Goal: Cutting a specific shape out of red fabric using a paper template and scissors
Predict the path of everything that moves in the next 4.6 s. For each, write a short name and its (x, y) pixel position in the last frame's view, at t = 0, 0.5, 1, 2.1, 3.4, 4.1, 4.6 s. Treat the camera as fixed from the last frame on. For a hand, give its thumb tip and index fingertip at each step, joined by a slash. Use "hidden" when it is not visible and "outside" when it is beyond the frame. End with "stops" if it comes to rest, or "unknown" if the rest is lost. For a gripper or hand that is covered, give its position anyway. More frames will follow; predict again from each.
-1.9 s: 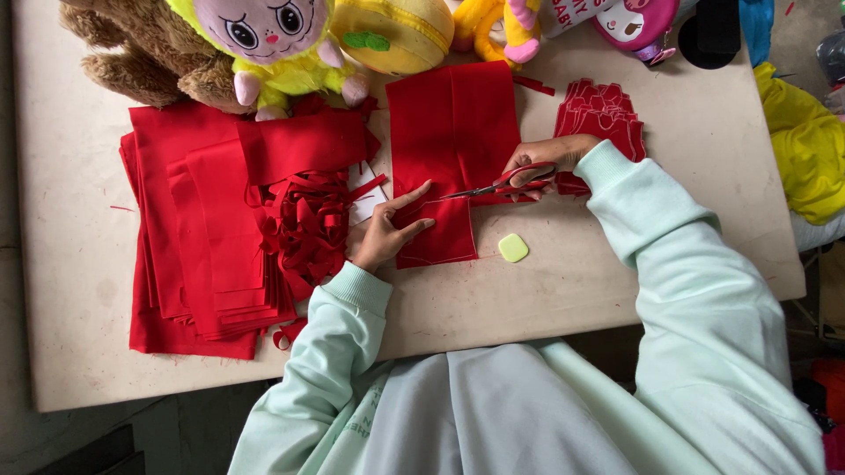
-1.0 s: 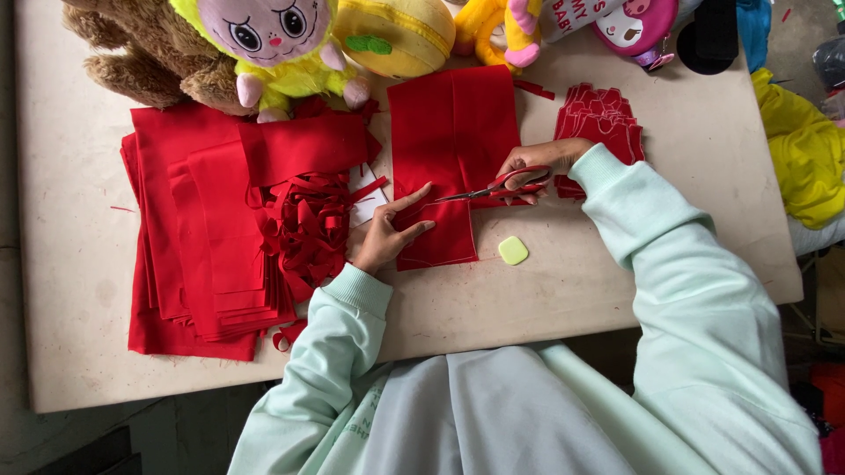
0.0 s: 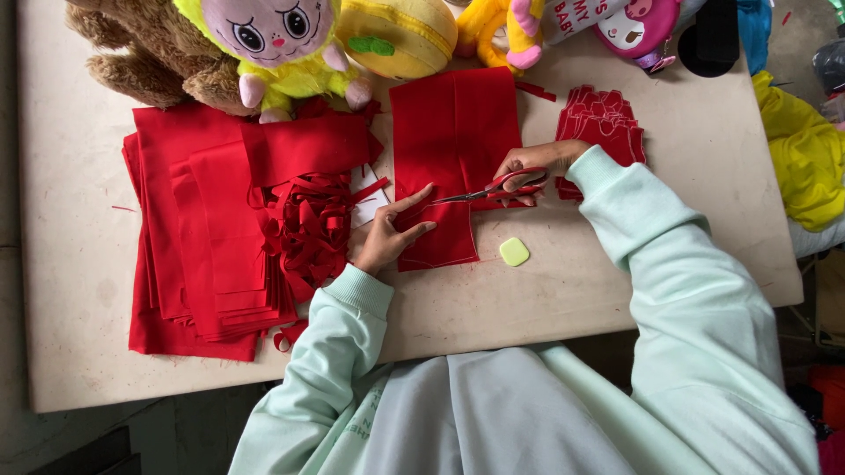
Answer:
right hand: (499, 193)/(503, 206) (499, 190)/(507, 203) (493, 195)/(498, 208) (495, 197)/(500, 207) (481, 196)/(490, 208) (484, 195)/(494, 208) (489, 201)/(496, 209)

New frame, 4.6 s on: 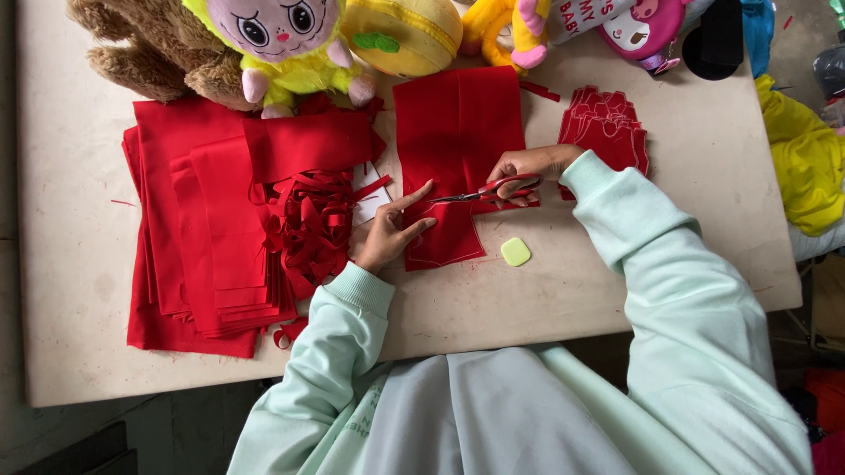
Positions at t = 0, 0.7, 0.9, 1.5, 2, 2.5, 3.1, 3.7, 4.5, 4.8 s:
red-handled scissors: (490, 193) (483, 191) (487, 191) (478, 195) (480, 195) (471, 196) (471, 195) (468, 197) (461, 207) (467, 196)
small red fabric piece with chalk outline: (444, 235) (444, 235) (444, 235) (447, 237) (447, 238) (446, 238) (446, 238) (445, 240) (426, 260) (426, 241)
left hand: (434, 221)/(430, 181) (435, 221)/(431, 181) (431, 216)/(427, 178) (437, 227)/(431, 182) (436, 228)/(430, 182) (435, 228)/(428, 181) (435, 229)/(427, 178) (436, 229)/(415, 167) (440, 242)/(419, 150) (409, 195)/(415, 164)
right hand: (493, 201)/(499, 209) (485, 201)/(495, 207) (489, 200)/(499, 205) (482, 204)/(490, 209) (489, 205)/(494, 206) (477, 206)/(486, 207) (478, 206)/(487, 207) (480, 209)/(491, 206) (441, 254)/(445, 221) (441, 227)/(450, 208)

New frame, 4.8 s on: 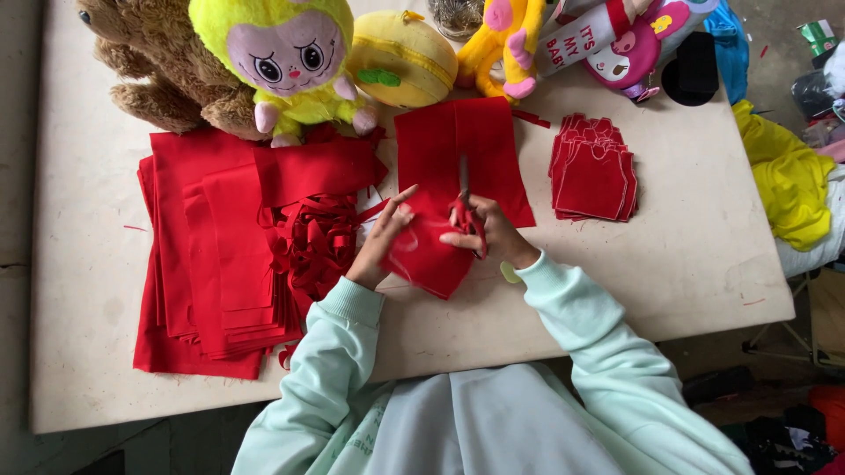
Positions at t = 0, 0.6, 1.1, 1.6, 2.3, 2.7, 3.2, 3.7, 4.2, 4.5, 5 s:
red-handled scissors: (466, 211) (487, 215) (487, 274) (488, 275) (490, 274) (489, 266) stops
small red fabric piece with chalk outline: (428, 255) (427, 222) (411, 210) (410, 212) (418, 218) (422, 225) stops
left hand: (411, 211)/(416, 182) (440, 229)/(430, 191) (427, 223)/(401, 171) (435, 232)/(407, 178) (438, 238)/(423, 194) (441, 248)/(425, 198) stops
right hand: (442, 241)/(450, 223) (449, 238)/(458, 217) (489, 303)/(457, 281) (486, 301)/(463, 285) (487, 294)/(462, 283) (484, 290)/(465, 280) (487, 285)/(471, 282) (484, 289)/(469, 283) (483, 287)/(473, 285) (483, 285)/(476, 287) (491, 284)/(470, 283)

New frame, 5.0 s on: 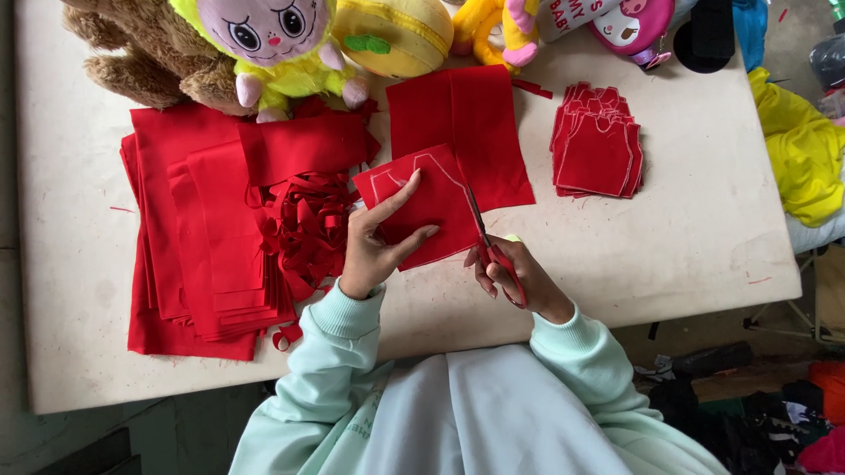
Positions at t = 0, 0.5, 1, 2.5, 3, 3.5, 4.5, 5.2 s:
left hand: (436, 231)/(417, 175) (438, 231)/(419, 174) (437, 234)/(420, 178) (434, 241)/(430, 185) (427, 237)/(426, 183) (425, 237)/(424, 180) (434, 242)/(434, 182) (438, 240)/(434, 180)
right hand: (488, 269)/(468, 267) (483, 266)/(474, 270) (489, 266)/(470, 267) (491, 272)/(479, 271) (495, 273)/(494, 275) (495, 275)/(495, 275) (495, 270)/(486, 271) (486, 263)/(481, 270)

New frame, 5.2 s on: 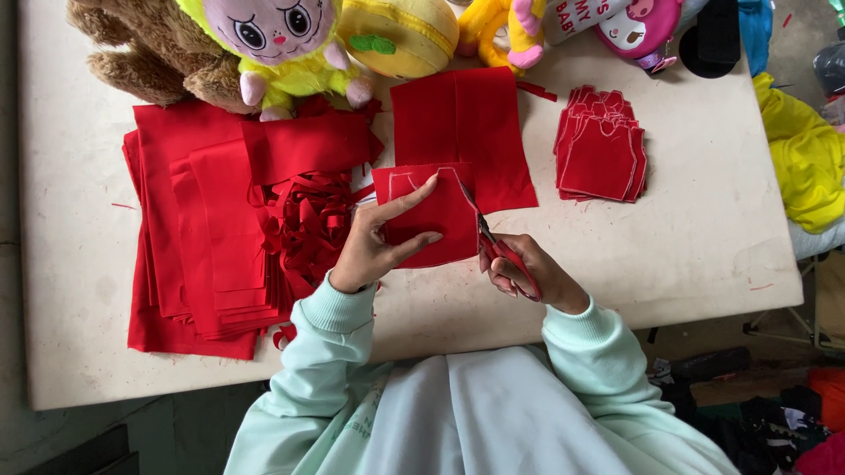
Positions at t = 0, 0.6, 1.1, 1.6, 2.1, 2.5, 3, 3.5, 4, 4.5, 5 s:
red-handled scissors: (495, 244) (496, 241) (494, 239) (492, 238) (496, 237) (494, 235) (495, 236) (497, 235) (498, 226) (479, 223) (476, 232)
small red fabric piece with chalk outline: (426, 215) (432, 219) (432, 215) (432, 215) (436, 218) (436, 218) (440, 221) (442, 224) (444, 204) (447, 192) (435, 188)
left hand: (443, 240)/(439, 180) (446, 244)/(445, 184) (448, 241)/(443, 181) (447, 238)/(442, 180) (450, 245)/(449, 186) (451, 243)/(448, 186) (453, 246)/(454, 189) (454, 248)/(455, 191) (437, 226)/(429, 176) (422, 208)/(417, 180) (421, 205)/(418, 172)
right hand: (490, 263)/(484, 271) (491, 258)/(479, 269) (488, 255)/(485, 270) (484, 253)/(483, 270) (491, 252)/(481, 267) (488, 250)/(487, 267) (492, 251)/(480, 265) (490, 248)/(487, 264) (489, 238)/(489, 258) (465, 237)/(471, 253) (461, 252)/(468, 261)

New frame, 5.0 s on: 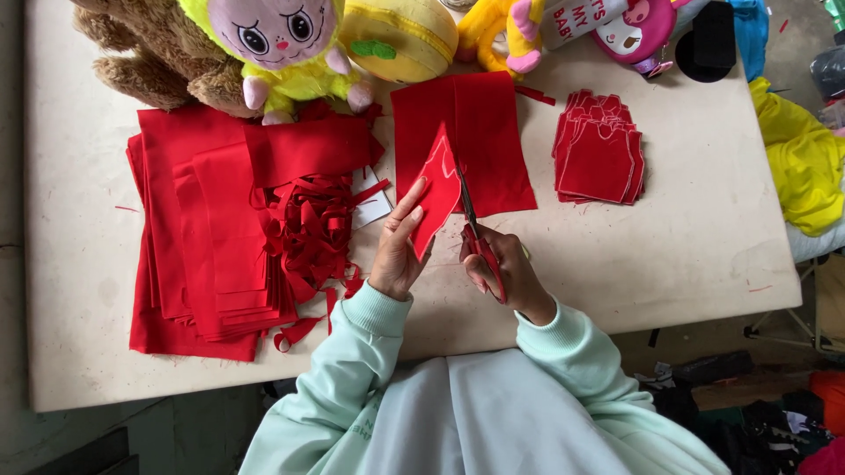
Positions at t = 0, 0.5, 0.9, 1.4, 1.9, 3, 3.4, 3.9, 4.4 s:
red-handled scissors: (475, 235) (486, 233) (486, 235) (490, 227) (496, 234) (500, 236) (477, 226) (455, 232) (462, 228)
small red fabric piece with chalk outline: (434, 191) (409, 180) (402, 177) (417, 187) (408, 189) (404, 187) (414, 179) (413, 185) (429, 182)
left hand: (420, 208)/(417, 175) (423, 208)/(397, 175) (423, 210)/(392, 176) (434, 222)/(407, 187) (424, 226)/(405, 185) (420, 222)/(402, 179) (387, 184)/(364, 149) (408, 187)/(351, 184) (409, 199)/(383, 177)
right hand: (460, 254)/(467, 263) (484, 242)/(461, 266) (486, 252)/(460, 270) (487, 243)/(464, 261) (498, 256)/(482, 259) (497, 252)/(494, 267) (472, 233)/(467, 255) (445, 238)/(448, 260) (451, 233)/(451, 255)

